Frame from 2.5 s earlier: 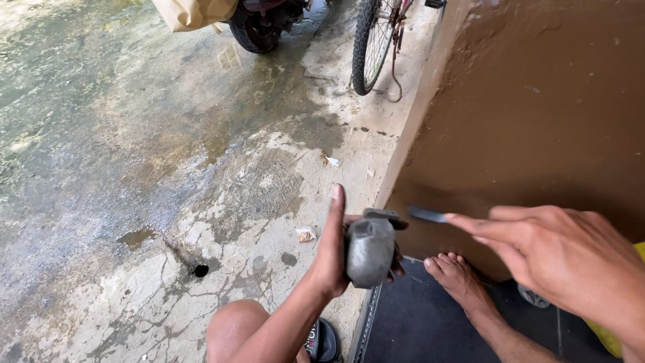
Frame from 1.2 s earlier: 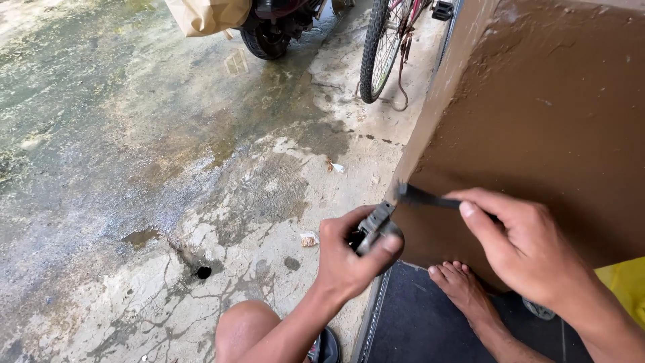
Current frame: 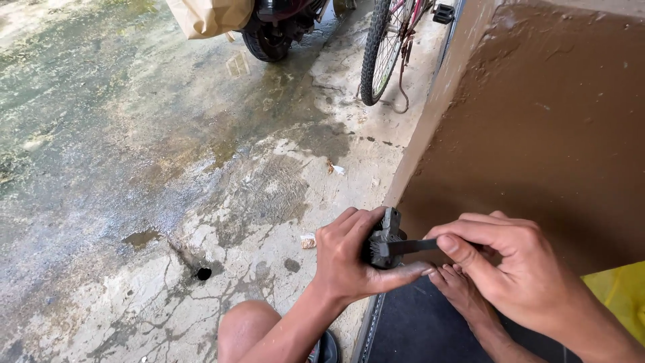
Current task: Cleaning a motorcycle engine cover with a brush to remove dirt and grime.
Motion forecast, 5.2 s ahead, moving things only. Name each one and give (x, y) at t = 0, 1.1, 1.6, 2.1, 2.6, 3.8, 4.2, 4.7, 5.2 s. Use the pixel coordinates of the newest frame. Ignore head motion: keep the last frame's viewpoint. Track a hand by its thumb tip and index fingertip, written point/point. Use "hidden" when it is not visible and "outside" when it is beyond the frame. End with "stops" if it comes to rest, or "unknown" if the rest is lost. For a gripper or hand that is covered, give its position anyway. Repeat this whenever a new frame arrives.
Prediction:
small black brush: (433, 244) (446, 236) (451, 212) (439, 245) (446, 229) (454, 210) stops
left hand: (428, 264)/(391, 212) (434, 274)/(395, 216) (431, 277)/(392, 218) (432, 285)/(392, 222) (432, 285)/(394, 219) (432, 290)/(391, 221) (428, 284)/(387, 217) stops
right hand: (440, 244)/(429, 235) (448, 232)/(437, 226) (457, 214)/(454, 205) (448, 243)/(437, 226) (454, 231)/(440, 219) (462, 215)/(455, 209) stops

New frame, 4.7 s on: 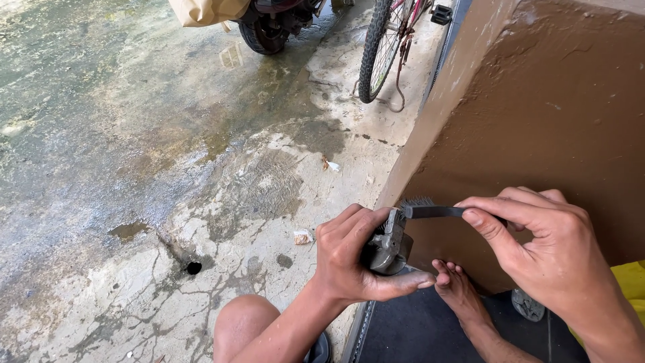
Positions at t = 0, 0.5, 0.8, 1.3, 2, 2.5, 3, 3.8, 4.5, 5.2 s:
gray metal engine cover: (387, 245) (386, 244) (386, 246) (388, 247) (386, 246) (388, 251) (388, 249) (384, 249) (354, 214) (355, 201)
small black brush: (457, 212) (456, 209) (451, 214) (457, 213) (435, 251) (442, 237) (433, 242) (439, 212) (421, 208) (402, 214)
left hand: (435, 279)/(393, 214) (432, 277)/(393, 213) (433, 278)/(394, 215) (434, 283)/(393, 216) (428, 277)/(389, 215) (436, 288)/(395, 219) (432, 285)/(394, 215) (339, 217)/(398, 227) (320, 182)/(359, 194) (331, 177)/(351, 180)
right hand: (468, 216)/(462, 209) (464, 218)/(459, 209) (462, 220)/(459, 208) (462, 222)/(461, 212) (448, 244)/(439, 231) (450, 238)/(441, 232) (439, 246)/(430, 233) (442, 228)/(438, 209) (427, 216)/(427, 216) (408, 220)/(417, 214)

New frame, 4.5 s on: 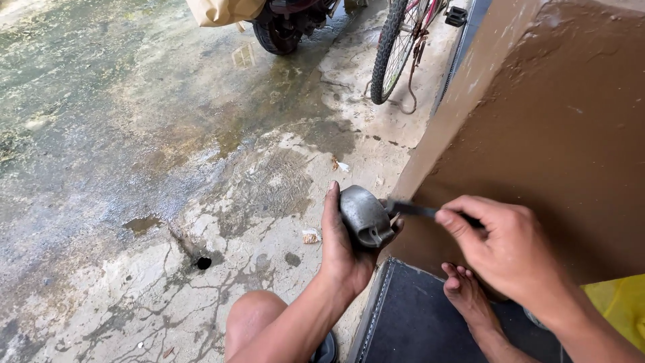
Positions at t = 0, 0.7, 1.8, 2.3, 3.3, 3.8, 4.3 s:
gray metal engine cover: (365, 217) (366, 204) (351, 192) (341, 191) (340, 191) (343, 185) (338, 193)
small black brush: (433, 213) (414, 218) (428, 203) (422, 210) (401, 222) (408, 215) (409, 211)
left hand: (332, 184)/(370, 197) (343, 179)/(363, 183) (342, 172)/(342, 182) (346, 179)/(326, 180) (349, 179)/(328, 178) (313, 173)/(332, 172) (304, 172)/(353, 155)
right hand: (439, 221)/(439, 221) (420, 224)/(428, 219) (434, 212)/(432, 213) (429, 214)/(424, 232) (408, 224)/(410, 248) (417, 214)/(408, 238) (413, 217)/(409, 228)

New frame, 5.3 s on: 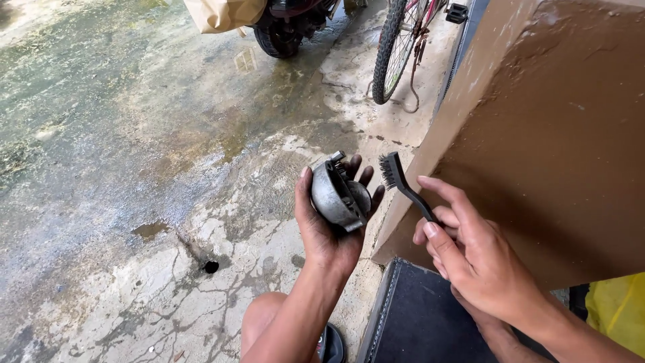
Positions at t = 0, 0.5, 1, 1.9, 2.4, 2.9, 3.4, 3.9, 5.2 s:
gray metal engine cover: (339, 196) (342, 194) (365, 206) (326, 191) (353, 239) (332, 229) (326, 224) (333, 232) (315, 232)
small black brush: (415, 200) (392, 219) (401, 214) (456, 201) (413, 264) (366, 258) (367, 258) (370, 265) (377, 283)
left hand: (308, 168)/(341, 158) (328, 172)/(345, 160) (347, 180)/(363, 171) (297, 164)/(329, 156) (330, 214)/(351, 219) (302, 210)/(322, 207) (297, 207)/(319, 203) (301, 214)/(323, 209) (284, 219)/(314, 206)
right hand: (428, 230)/(413, 189) (417, 254)/(393, 210) (429, 251)/(404, 211) (469, 235)/(449, 184) (432, 280)/(412, 256) (385, 295)/(368, 257) (399, 299)/(372, 259) (409, 306)/(374, 269) (383, 295)/(409, 330)

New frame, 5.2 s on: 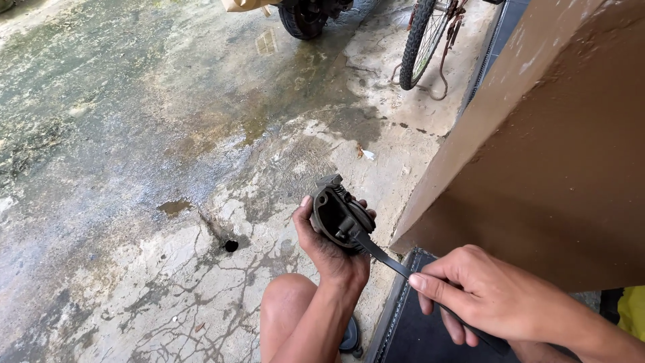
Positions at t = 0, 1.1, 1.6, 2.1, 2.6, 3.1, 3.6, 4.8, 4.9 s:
gray metal engine cover: (339, 215) (353, 213) (363, 217) (352, 212) (361, 214) (366, 217) (379, 219) (351, 207) (355, 209)
small black brush: (401, 269) (412, 262) (413, 270) (414, 268) (414, 261) (411, 266) (421, 262) (412, 246) (409, 243)
left hand: (309, 200)/(338, 189) (322, 198)/(351, 191) (333, 201)/(363, 196) (323, 198)/(348, 191) (331, 198)/(355, 194) (335, 200)/(363, 191) (361, 200)/(375, 191) (326, 191)/(344, 194) (329, 194)/(346, 189)
right hand: (406, 282)/(432, 318) (410, 268)/(431, 307) (414, 283)/(433, 312) (420, 283)/(437, 310) (419, 268)/(438, 302) (414, 272)/(434, 307) (424, 268)/(413, 257) (420, 262)/(408, 242) (415, 260)/(403, 242)

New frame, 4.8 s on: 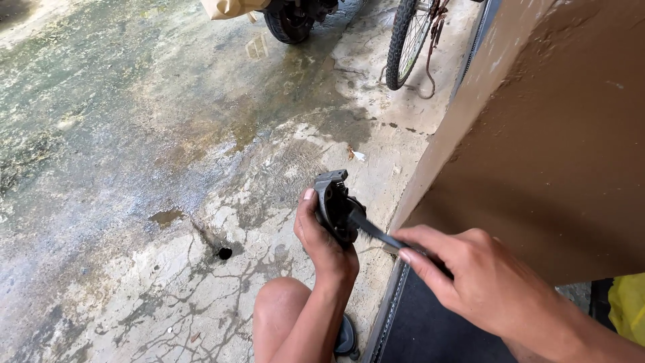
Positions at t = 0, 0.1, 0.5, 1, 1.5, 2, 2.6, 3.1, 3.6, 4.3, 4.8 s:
gray metal engine cover: (337, 207) (341, 209) (352, 211) (351, 222) (353, 223) (375, 221) (364, 188) (327, 172) (329, 211) (380, 220) (359, 216)
small black brush: (397, 243) (394, 241) (397, 251) (435, 230) (416, 260) (414, 263) (404, 238) (403, 211) (414, 241) (410, 237) (429, 175)
left hand: (311, 192)/(329, 194) (314, 195)/(331, 189) (327, 199)/(339, 189) (322, 202)/(347, 195) (324, 201)/(359, 192) (365, 210)/(376, 199) (367, 181)/(364, 169) (325, 166)/(329, 156) (299, 188)/(329, 187) (364, 196)/(377, 198) (335, 191)/(360, 201)
right hand: (405, 259)/(394, 240) (400, 257)/(388, 239) (400, 261)/(386, 246) (445, 252)/(425, 231) (446, 286)/(412, 247) (419, 272)/(389, 248) (393, 245)/(378, 214) (410, 229)/(386, 204) (428, 267)/(401, 222) (413, 249)/(403, 227) (440, 207)/(430, 199)

